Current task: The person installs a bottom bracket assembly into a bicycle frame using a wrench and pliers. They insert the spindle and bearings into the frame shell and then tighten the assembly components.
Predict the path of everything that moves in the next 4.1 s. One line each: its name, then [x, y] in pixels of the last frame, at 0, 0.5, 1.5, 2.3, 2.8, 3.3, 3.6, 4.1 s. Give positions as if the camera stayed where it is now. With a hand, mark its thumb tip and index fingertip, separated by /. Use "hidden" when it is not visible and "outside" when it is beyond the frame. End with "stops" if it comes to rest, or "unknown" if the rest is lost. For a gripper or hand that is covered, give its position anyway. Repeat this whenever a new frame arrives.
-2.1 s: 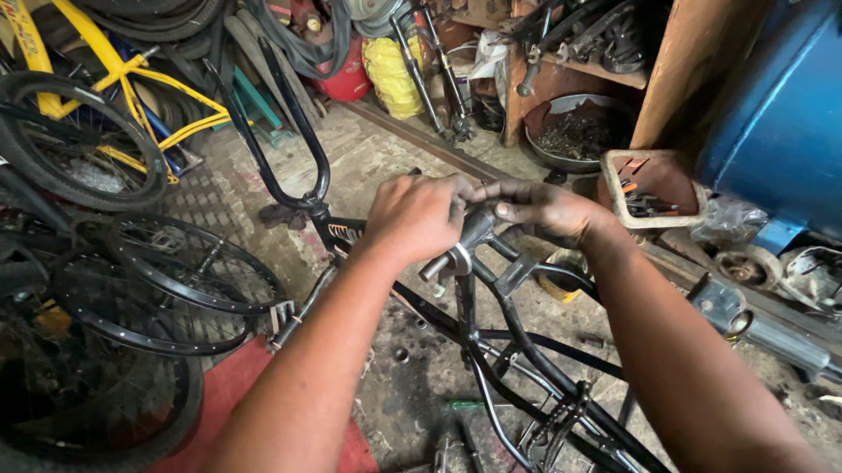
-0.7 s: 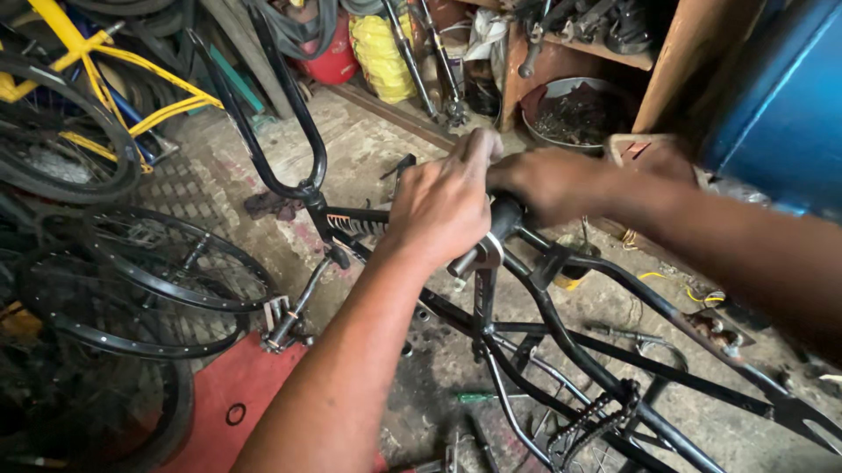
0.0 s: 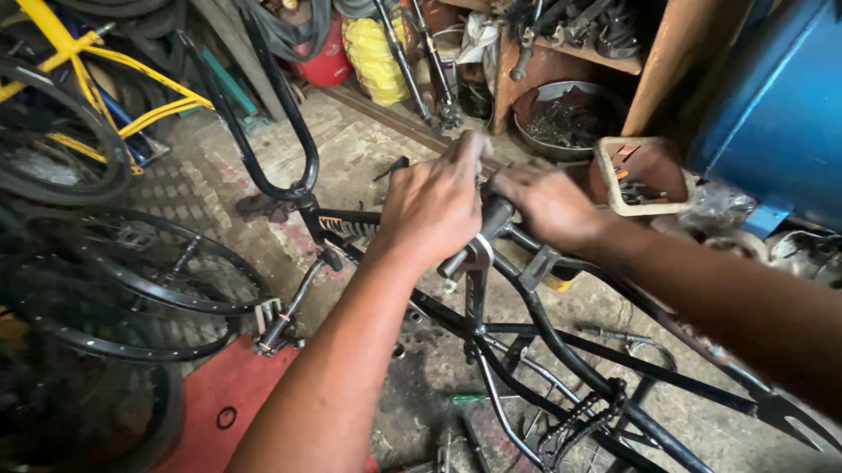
left hand: [466, 181]/[480, 145] [463, 185]/[480, 149] [478, 182]/[484, 143] [456, 183]/[471, 155] [466, 165]/[463, 144] [438, 200]/[444, 188] stops
right hand: [525, 205]/[488, 179] [534, 232]/[512, 219] [515, 215]/[499, 205] [496, 194]/[499, 210] [503, 204]/[487, 204] [495, 195]/[484, 189] [499, 205]/[480, 200] [500, 196]/[485, 200]

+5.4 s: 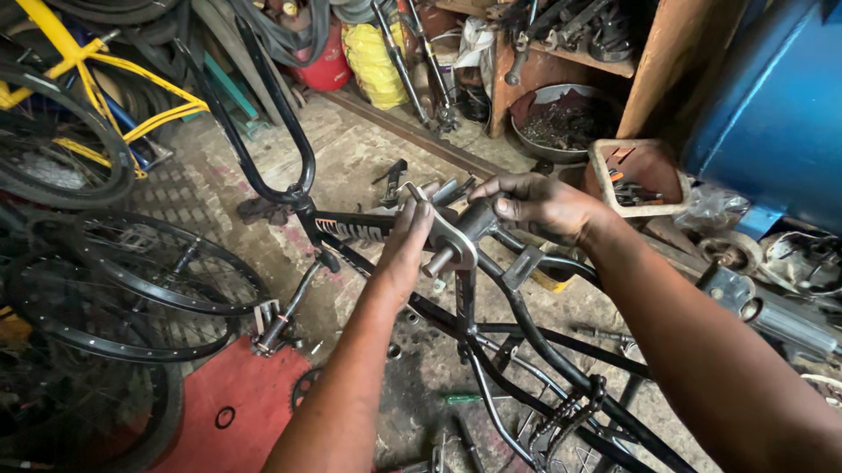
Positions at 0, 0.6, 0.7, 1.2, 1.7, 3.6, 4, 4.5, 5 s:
red-handled slip-joint pliers: hidden hidden [413, 467] [413, 467] hidden outside [387, 397] [387, 322] [621, 204]
left hand: [424, 204]/[435, 184] [423, 202]/[430, 178] [421, 201]/[431, 178] [420, 203]/[428, 180] [418, 204]/[425, 179] [435, 449]/[437, 432] [445, 378]/[440, 360] [472, 165]/[483, 112] [434, 154]/[435, 126]
right hand: [495, 216]/[474, 199] [489, 203]/[471, 198] [490, 193]/[488, 191] [491, 198]/[484, 197] [491, 205]/[473, 203] unknown

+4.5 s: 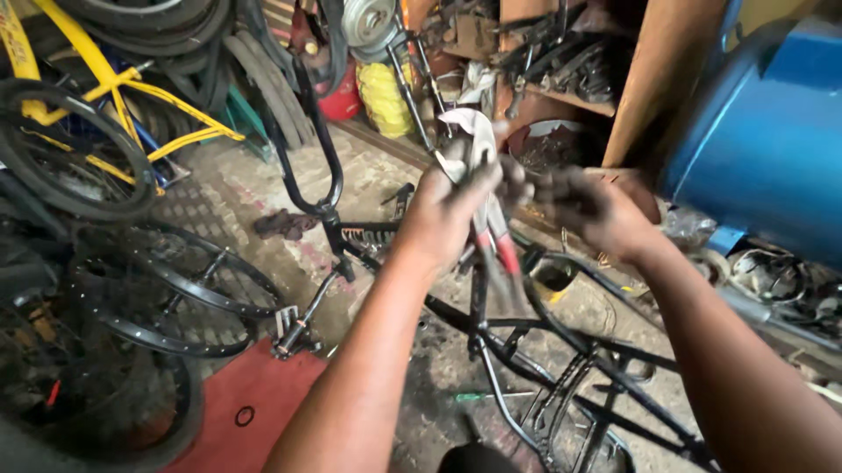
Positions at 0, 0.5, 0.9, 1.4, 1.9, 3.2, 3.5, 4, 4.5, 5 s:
red-handled slip-joint pliers: [489, 223] [605, 182] [623, 159] [621, 172] [635, 154] [634, 161] [676, 178] [656, 167] [635, 170] [625, 161]
left hand: [490, 175]/[497, 137] [453, 169]/[453, 148] [569, 256]/[565, 263] [595, 337]/[565, 344] [559, 214]/[558, 203] [510, 132]/[519, 142] [495, 150]/[505, 143] [596, 324]/[575, 321] [601, 328]/[571, 319] [594, 314]/[569, 302]
right hand: [546, 213]/[538, 186] [680, 194]/[625, 193] [716, 99]/[654, 105] [682, 129]/[635, 125] [763, 128]/[705, 101] [621, 229]/[607, 194] [672, 239]/[637, 194] [709, 120]/[701, 125] [679, 127]/[671, 131] [672, 138]/[636, 98]

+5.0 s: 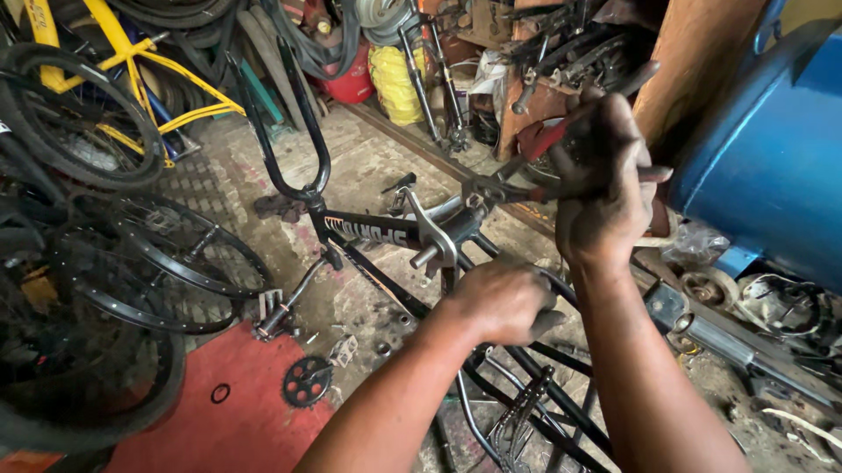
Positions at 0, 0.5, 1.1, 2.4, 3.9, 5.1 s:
red-handled slip-joint pliers: [542, 168] [533, 169] [515, 172] [511, 165] [568, 184] [535, 188]
left hand: [559, 325]/[537, 309] [562, 341]/[520, 319] [563, 341]/[540, 317] [436, 167]/[451, 162] [515, 214]/[523, 210] [555, 280]/[546, 278]
right hand: [644, 146]/[616, 100] [615, 160]/[600, 91] [558, 117]/[555, 104] [659, 177]/[652, 115] [706, 154]/[696, 160] [668, 177]/[624, 129]

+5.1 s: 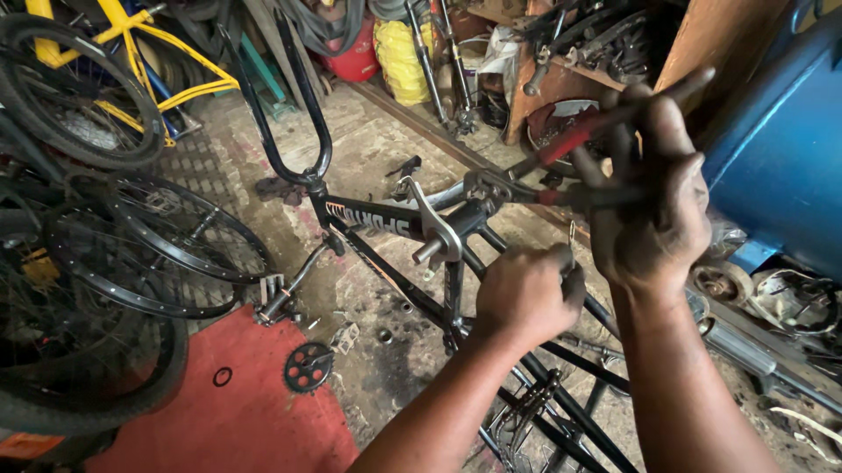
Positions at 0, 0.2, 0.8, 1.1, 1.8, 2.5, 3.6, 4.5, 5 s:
red-handled slip-joint pliers: [555, 173] [556, 180] [452, 122] [529, 161] [509, 123] [485, 122] [550, 160] [492, 104] [564, 165]
left hand: [571, 271]/[562, 268] [570, 268]/[561, 254] [579, 287]/[574, 262] [557, 296]/[559, 274] [560, 283]/[562, 240] [576, 295]/[565, 256] [565, 307]/[569, 270] [588, 307]/[587, 272] [580, 316]/[585, 266]
right hand: [708, 162]/[658, 107] [692, 181]/[655, 122] [424, 14]/outside [620, 93]/[584, 56] [564, 9]/[542, 16] outside/[485, 12] [684, 67]/[630, 53] outside/[515, 5] [737, 83]/[652, 65]

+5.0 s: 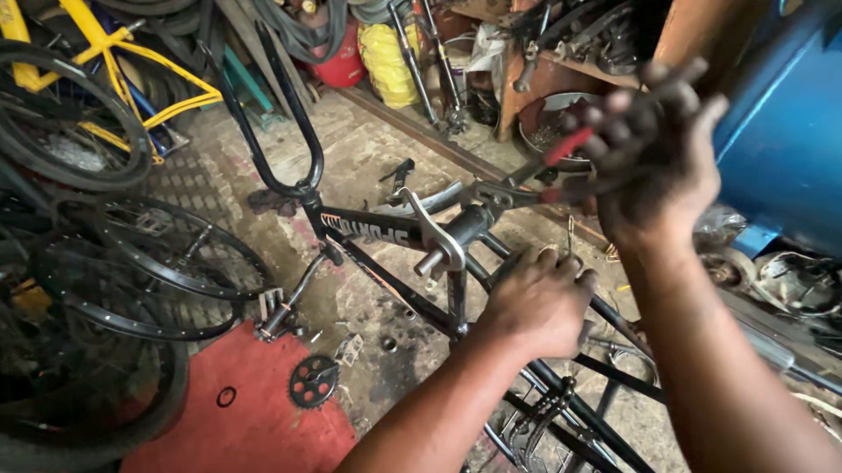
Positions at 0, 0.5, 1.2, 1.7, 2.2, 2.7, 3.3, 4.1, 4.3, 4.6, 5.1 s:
red-handled slip-joint pliers: [559, 172] [482, 119] [480, 116] [539, 156] [532, 151] [549, 170] [462, 126] [484, 122] [553, 168] [470, 119] [557, 173]
left hand: [583, 323]/[586, 270] [593, 321]/[580, 281] [435, 197]/[420, 206] [437, 204]/[427, 205] [443, 219]/[457, 209] [448, 225]/[458, 230] [441, 218]/[459, 219] [447, 217]/[462, 216] [447, 219]/[455, 231] [445, 216]/[460, 219] [447, 218]/[459, 220]
right hand: [733, 85]/[645, 69] outside/[469, 18] outside/[469, 9] [668, 53]/[609, 47] [655, 42]/[596, 74] [731, 110]/[640, 105] [458, 16]/[442, 38] outside/[480, 16] [708, 77]/[624, 56] outside/[486, 13] [718, 91]/[633, 81]

